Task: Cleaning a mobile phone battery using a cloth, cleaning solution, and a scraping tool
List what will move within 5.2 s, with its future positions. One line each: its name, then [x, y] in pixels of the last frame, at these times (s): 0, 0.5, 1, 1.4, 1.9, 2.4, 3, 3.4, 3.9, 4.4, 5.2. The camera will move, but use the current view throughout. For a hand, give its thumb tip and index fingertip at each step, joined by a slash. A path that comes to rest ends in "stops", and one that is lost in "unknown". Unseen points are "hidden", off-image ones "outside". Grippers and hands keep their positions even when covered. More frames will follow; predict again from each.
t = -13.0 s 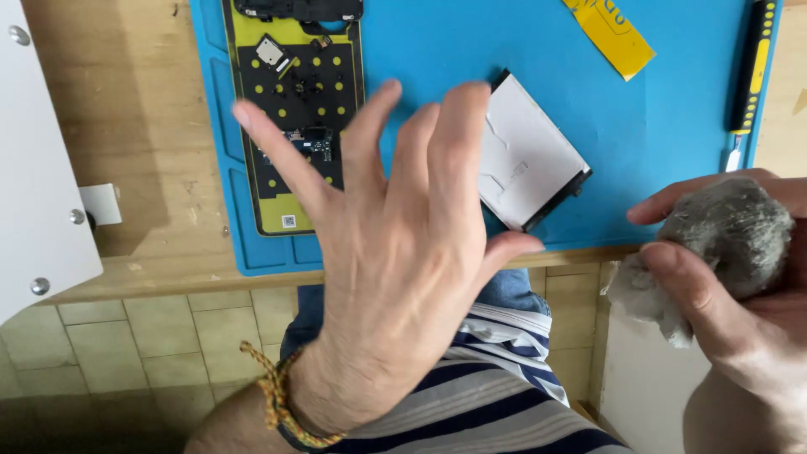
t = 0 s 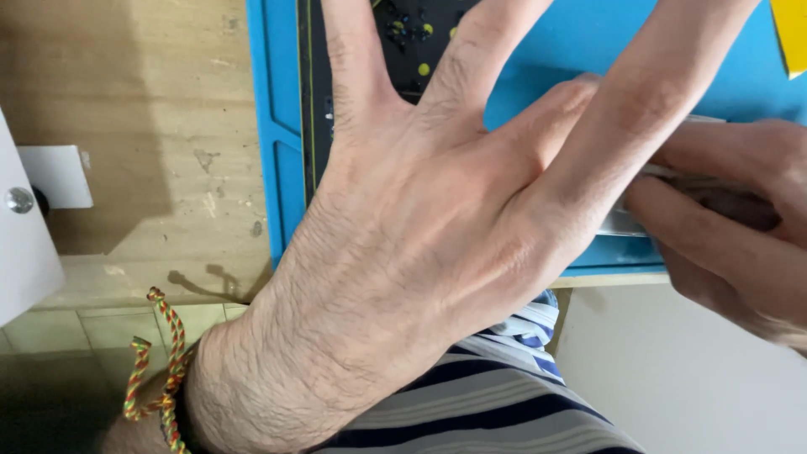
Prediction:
white phone battery with black ends: hidden hidden [643, 229] [616, 231] [649, 241] [682, 208] [626, 207] [616, 208] [620, 205] [633, 200] [638, 200]
grey cleaning cloth: hidden hidden [740, 228] [705, 296] [722, 252] [718, 253] [691, 239] [695, 245] [721, 255] [733, 256] [733, 227]

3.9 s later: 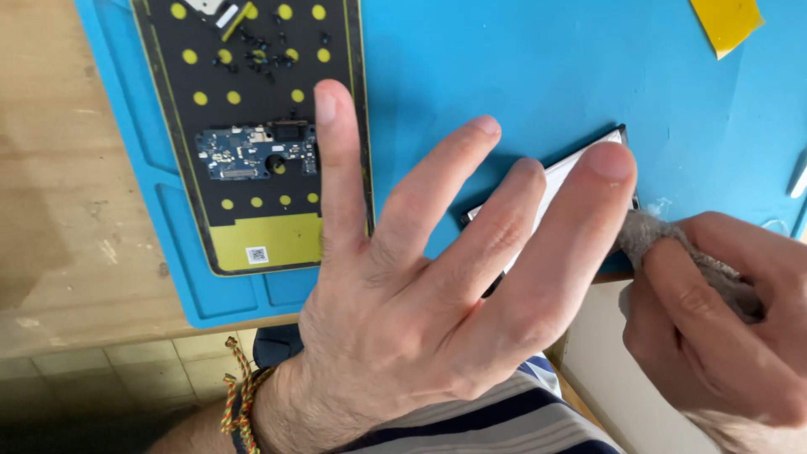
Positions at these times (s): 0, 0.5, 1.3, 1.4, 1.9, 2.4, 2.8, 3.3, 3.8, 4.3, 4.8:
white phone battery with black ends: [552, 212] [563, 207] [571, 206] [577, 204] [580, 205] [573, 207] [568, 200] [573, 207] stops
grey cleaning cloth: [681, 252] [697, 252] [696, 220] [695, 243] [695, 241] [690, 236] [698, 207] [697, 231] stops
left hand: [619, 150]/[616, 182] [627, 153]/[621, 179] [625, 161]/[625, 177] [618, 167]/[623, 177] [617, 182]/[617, 174] [628, 153]/[625, 184] [636, 144]/[632, 175] [632, 152]/[627, 184] [627, 152]/[627, 184] [628, 159]/[625, 186] [630, 152]/[621, 186]
right hand: [699, 230]/[665, 273] [704, 214]/[664, 258] [706, 190]/[657, 213] [715, 210]/[661, 232] [702, 196]/[654, 227] [694, 186]/[652, 214] [695, 169]/[662, 208] [688, 179]/[666, 219] [696, 181]/[667, 227] [688, 187]/[656, 217] [688, 185]/[653, 221]

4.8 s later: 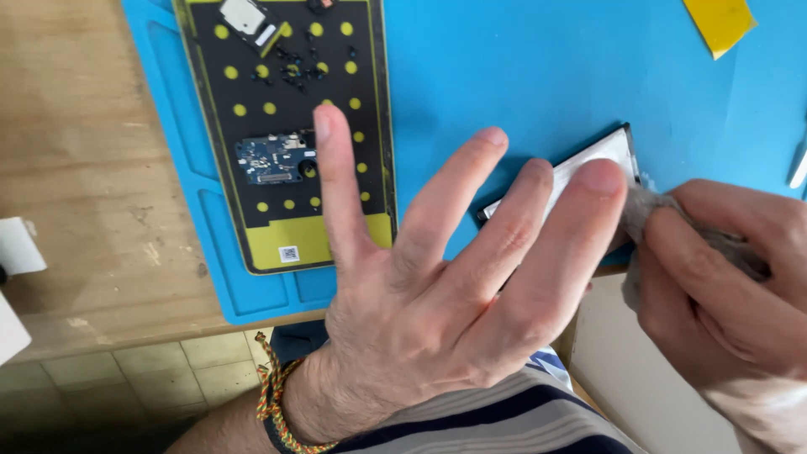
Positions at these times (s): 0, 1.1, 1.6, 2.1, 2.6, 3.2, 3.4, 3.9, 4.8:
white phone battery with black ends: [564, 207] [564, 201] [565, 204] [562, 215] [580, 212] [612, 207] [608, 209] [603, 210] [588, 195]
grey cleaning cloth: [681, 227] [689, 212] [689, 199] [674, 161] [680, 167] [699, 283] [663, 245] [748, 309] [745, 232]
left hand: [612, 157]/[599, 189] [604, 164]/[597, 193] [603, 174]/[600, 192] [624, 265]/[597, 182] [629, 290]/[597, 188] [630, 280]/[582, 206] [639, 284]/[593, 212] [618, 259]/[612, 168] [514, 231]/[597, 79]
right hand: [668, 185]/[637, 219] [677, 177]/[651, 204] [662, 163]/[650, 198] [655, 142]/[641, 170] [662, 151]/[638, 171] [702, 268]/[668, 282] [691, 237]/[622, 226] [747, 295]/[724, 260] [721, 205]/[694, 203]

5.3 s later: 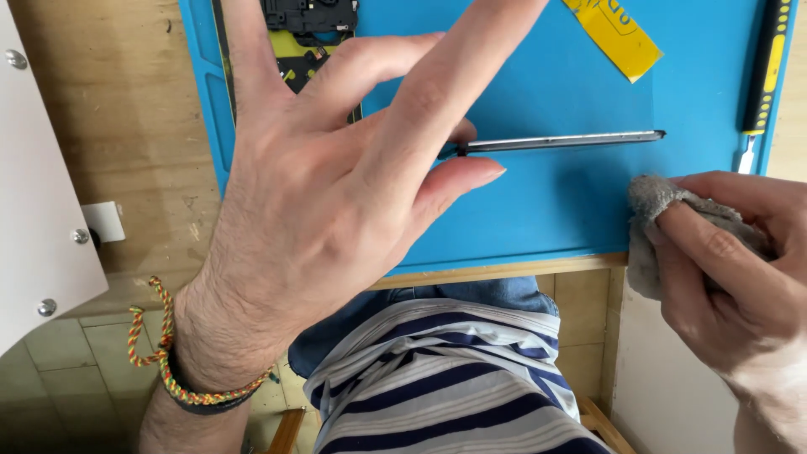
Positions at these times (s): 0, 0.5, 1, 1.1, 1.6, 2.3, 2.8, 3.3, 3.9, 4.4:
white phone battery with black ends: [561, 141] [535, 190] [515, 186] [507, 168] [500, 175] [514, 178] [511, 181] [499, 183] [478, 186] [484, 192]
grey cleaning cloth: [687, 230] [691, 229] [680, 230] [678, 230] [673, 229] [678, 227] [652, 237] [612, 194] [486, 208] [529, 186]
left hand: [475, 92]/[537, 19] [518, 173]/[529, 184] [474, 160]/[478, 152] [467, 187]/[441, 147] [412, 192]/[400, 149] [499, 215]/[526, 93] [539, 272]/[482, 106] [480, 192]/[459, 148] [434, 170]/[414, 137] [455, 227]/[425, 125]
right hand: [650, 210]/[652, 205] [651, 207]/[653, 197] [649, 212]/[647, 201] [648, 214]/[648, 203] [646, 216]/[646, 207] [638, 212]/[645, 203] [639, 235]/[617, 226] [589, 187]/[572, 183] [507, 206]/[466, 207] [584, 182]/[509, 192]

